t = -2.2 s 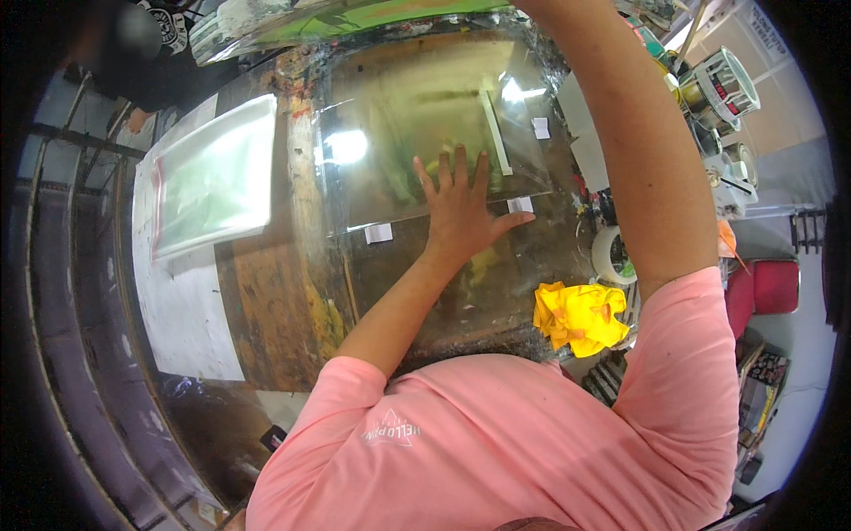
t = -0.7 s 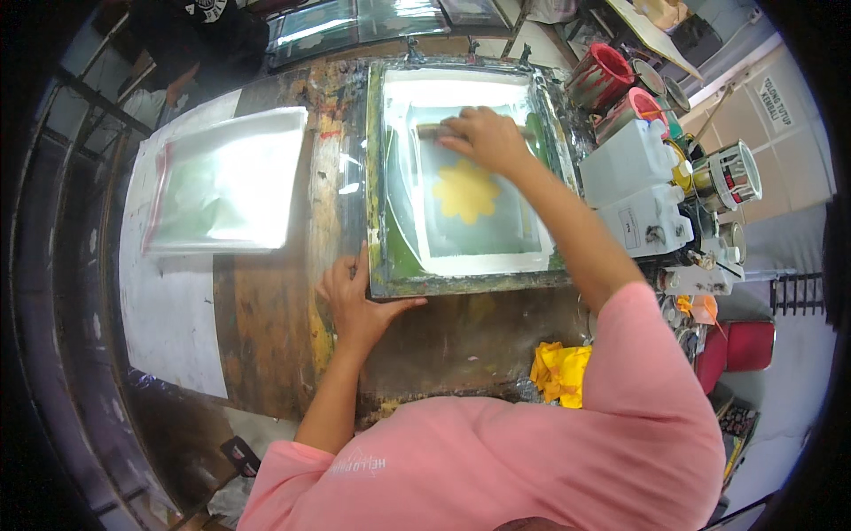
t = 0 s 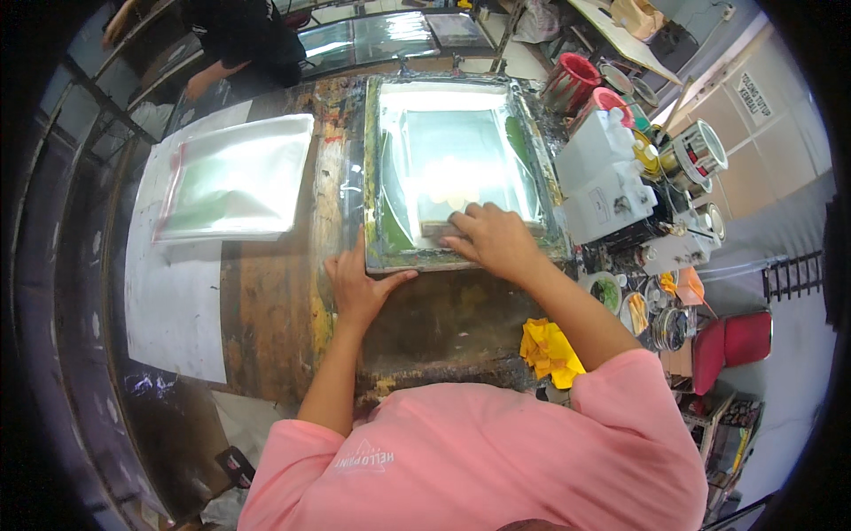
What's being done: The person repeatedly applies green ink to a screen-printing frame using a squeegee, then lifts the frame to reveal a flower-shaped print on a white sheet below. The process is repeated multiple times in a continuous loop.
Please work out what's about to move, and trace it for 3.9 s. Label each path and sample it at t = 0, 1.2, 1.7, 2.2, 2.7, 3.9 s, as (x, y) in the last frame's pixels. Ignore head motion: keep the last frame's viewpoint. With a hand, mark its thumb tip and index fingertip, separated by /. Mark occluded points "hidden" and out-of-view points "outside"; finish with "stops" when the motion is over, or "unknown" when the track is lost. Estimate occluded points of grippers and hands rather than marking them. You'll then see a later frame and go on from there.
screen-printing frame: (459, 173) (436, 38) (430, 71) (428, 46) (451, 61) (486, 94)
wooden squeegee: (476, 228) outside (480, 34) (476, 7) hidden hidden
clear plastic sheet: hidden (410, 163) (244, 166) (198, 110) (198, 110) hidden
clear plastic sheet: hidden hidden hidden (211, 193) (434, 180) (468, 193)
left hand: (410, 276)/(361, 228) (312, 194)/(292, 169) (232, 209)/(203, 192) (232, 196)/(235, 196) (501, 264)/(475, 205) (534, 278)/(511, 223)
right hand: (446, 242)/(461, 224) outside (443, 33)/(496, 36) (437, 13)/(484, 11) (464, 27)/(502, 38) (474, 40)/(515, 37)

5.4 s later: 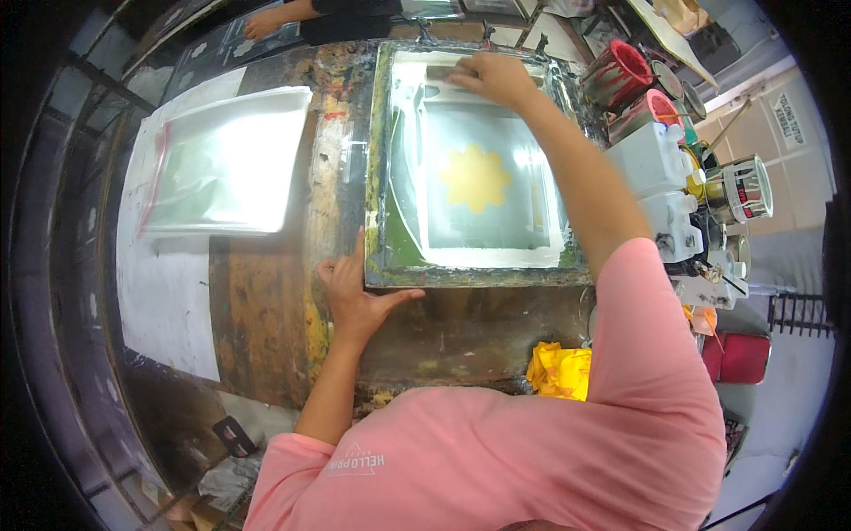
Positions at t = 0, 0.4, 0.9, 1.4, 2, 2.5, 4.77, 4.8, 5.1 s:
screen-printing frame: (475, 166) (475, 166) (502, 128) (480, 22) (462, 29) (475, 33) (492, 166) (490, 173) (476, 168)
wooden squeegee: (479, 73) (498, 227) (604, 163) (609, 91) outside outside (523, 270) (516, 275) (494, 280)
clear plastic sheet: hidden hidden (512, 284) (491, 194) (290, 147) (245, 109) hidden hidden hidden
left hand: (422, 296)/(363, 229) (416, 303)/(364, 246) (440, 270)/(326, 181) (442, 232)/(392, 188) (202, 191)/(179, 165) (238, 234)/(223, 214) (424, 309)/(379, 241) (430, 320)/(382, 253) (413, 305)/(367, 250)
right hand: (448, 80)/(462, 73) (460, 246)/(476, 222) (530, 159)/(571, 129) outside outside outside (486, 271)/(508, 233) (481, 288)/(498, 252) (464, 299)/(474, 270)

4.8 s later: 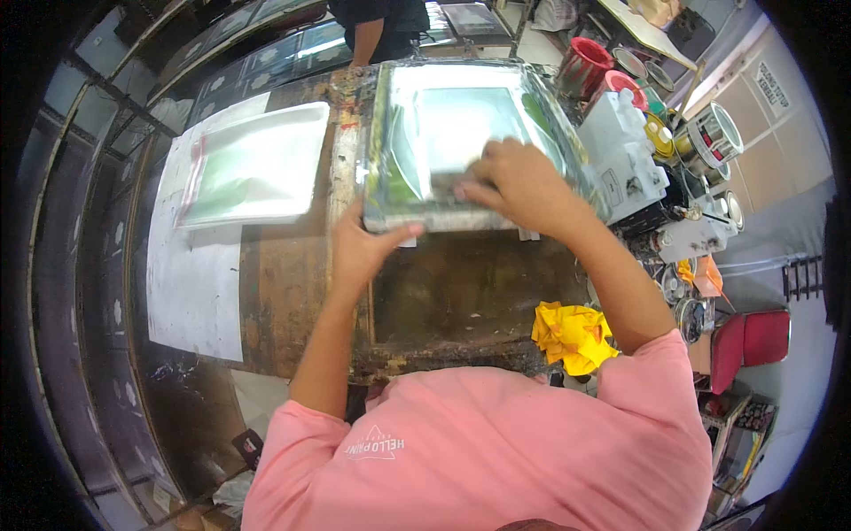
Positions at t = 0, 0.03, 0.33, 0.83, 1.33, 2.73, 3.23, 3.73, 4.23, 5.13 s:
screen-printing frame: (472, 139) (473, 146) (466, 150) (466, 150) (466, 150) (434, 32) (425, 43) (432, 47) (455, 58) (451, 45)
wooden squeegee: (489, 185) (488, 195) (481, 221) (454, 83) (476, 188) hidden outside (465, 2) hidden hidden
clear plastic sheet: hidden hidden hidden hidden hidden (436, 140) (302, 125) (276, 68) (276, 68) hidden
clear plastic sheet: hidden hidden hidden hidden hidden hidden hidden (243, 174) (440, 165) (460, 166)
left hand: (418, 221)/(385, 183) (424, 236)/(388, 197) (418, 257)/(379, 212) (420, 245)/(377, 192) (414, 256)/(370, 204) (355, 153)/(333, 131) (262, 181)/(236, 166) (258, 168)/(259, 169) (506, 244)/(477, 183) (536, 254)/(518, 191)
right hand: (458, 183)/(475, 162) (460, 202)/(473, 182) (457, 238)/(464, 216) (435, 90)/(444, 85) (451, 204)/(463, 188) outside outside (426, 5)/(468, 4) (446, 11)/(494, 25) outside/(490, 12)

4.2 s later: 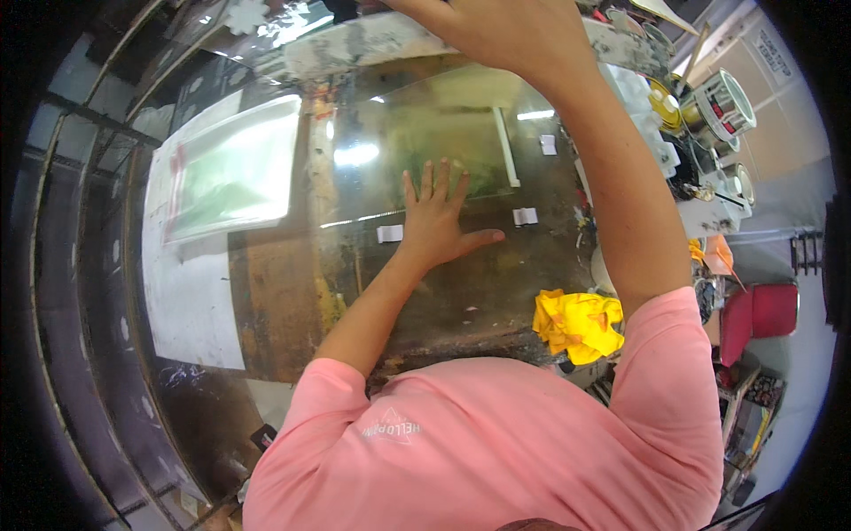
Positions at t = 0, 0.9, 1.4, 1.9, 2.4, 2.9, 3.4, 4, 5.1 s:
screen-printing frame: (419, 37) (412, 22) (422, 28) (413, 51) (443, 149) (439, 132) (439, 132) (445, 143) (369, 26)
wooden squeegee: hidden hidden hidden hidden (464, 202) (448, 135) (434, 77) (471, 192) outside
clear plastic sheet: (419, 157) (441, 155) (435, 169) (430, 178) hidden hidden hidden hidden (349, 150)
left hand: (498, 239)/(463, 172) (532, 249)/(509, 179) (527, 274)/(518, 219) (505, 285)/(481, 227) (407, 264)/(362, 213) (409, 252)/(354, 201) (407, 252)/(352, 201) (391, 239)/(331, 197) (250, 182)/(235, 164)
right hand: outside outside (355, 0)/(445, 5) (349, 30)/(435, 29) (448, 217)/(457, 196) (425, 156)/(430, 134) (413, 92)/(422, 77) (446, 203)/(465, 179) outside

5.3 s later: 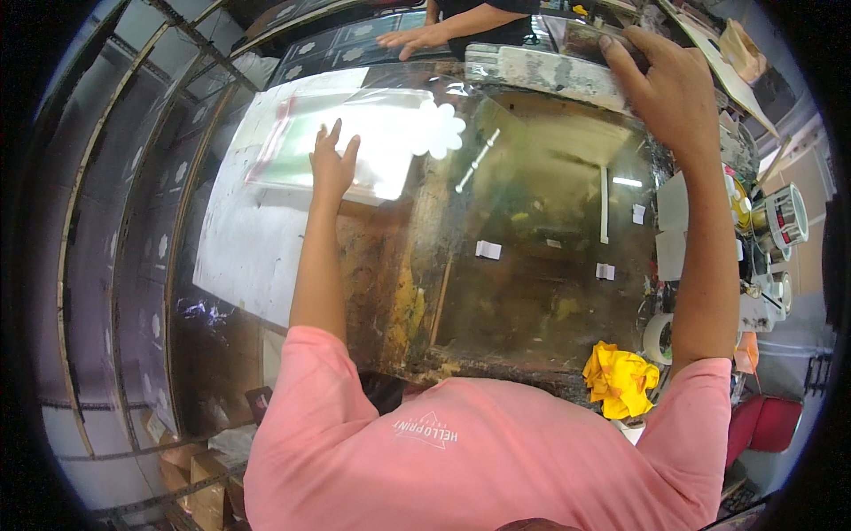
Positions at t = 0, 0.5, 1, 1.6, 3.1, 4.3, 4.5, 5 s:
screen-printing frame: (558, 69) (571, 73) (595, 79) (599, 85) (614, 123) (562, 164) (562, 164) (581, 178)
wooden squeegee: (618, 48) (619, 51) (627, 56) hidden hidden (566, 90) (569, 113) (586, 238)
clear plastic sheet: (432, 133) (404, 76) hidden hidden hidden hidden hidden hidden
clear plastic sheet: hidden (341, 145) (478, 171) (561, 185) (568, 195) stops
left hand: (357, 137)/(338, 119) (368, 178)/(354, 179) (527, 209)/(503, 187) (595, 282)/(582, 217) (555, 182)/(525, 156) (514, 259)/(473, 194) (515, 257)/(474, 195) (521, 253)/(476, 199)
right hand: (609, 44)/(625, 37) (607, 47)/(625, 48) (613, 47)/(640, 65) (621, 37)/(640, 57) (619, 87)/(637, 100) (548, 90)/(558, 86) (550, 116)/(558, 108) (567, 238)/(584, 222)

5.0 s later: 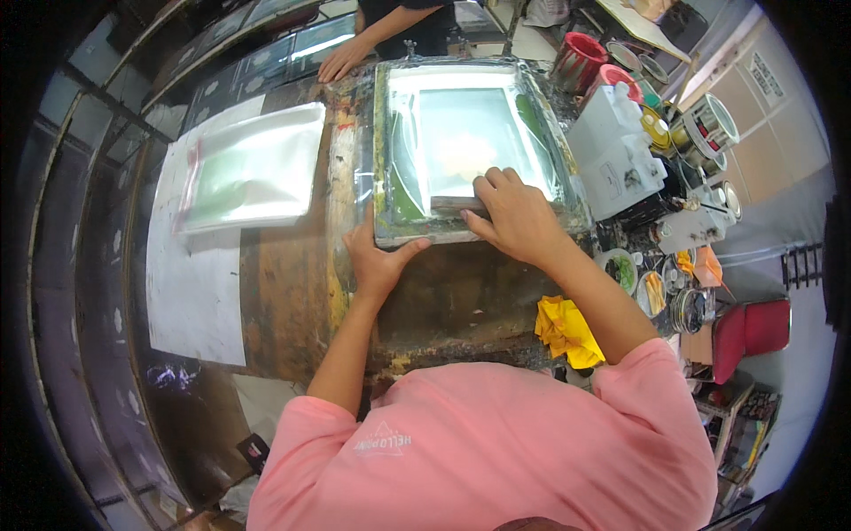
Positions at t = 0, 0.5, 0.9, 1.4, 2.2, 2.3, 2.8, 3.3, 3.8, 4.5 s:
screen-printing frame: (472, 149) (471, 71) (467, 32) (425, 43) (434, 53) (440, 55) stops
wooden squeegee: (489, 206) (509, 38) (491, 21) outside (482, 10) (488, 12) (483, 9) stops
clear plastic sheet: (467, 169) (467, 169) (477, 149) (341, 131) (253, 53) (253, 53) hidden hidden hidden hidden
clear plastic sheet: hidden hidden hidden hidden (243, 174) (245, 172) (273, 160) (243, 171) stops
left hand: (429, 239)/(373, 198) (429, 234)/(375, 191) (423, 168)/(398, 146) (262, 175)/(242, 156) (268, 194)/(263, 192) (255, 179)/(256, 182) (290, 169)/(286, 177) (193, 181)/(196, 177) (266, 186)/(268, 183) (204, 161)/(209, 166)
right hand: (469, 211)/(484, 191) (475, 28)/(501, 34) outside (456, 1)/(492, 7) (460, 13)/outside (459, 11)/outside (459, 6)/(499, 17) (464, 10)/outside (458, 8)/(486, 1) (453, 5)/outside

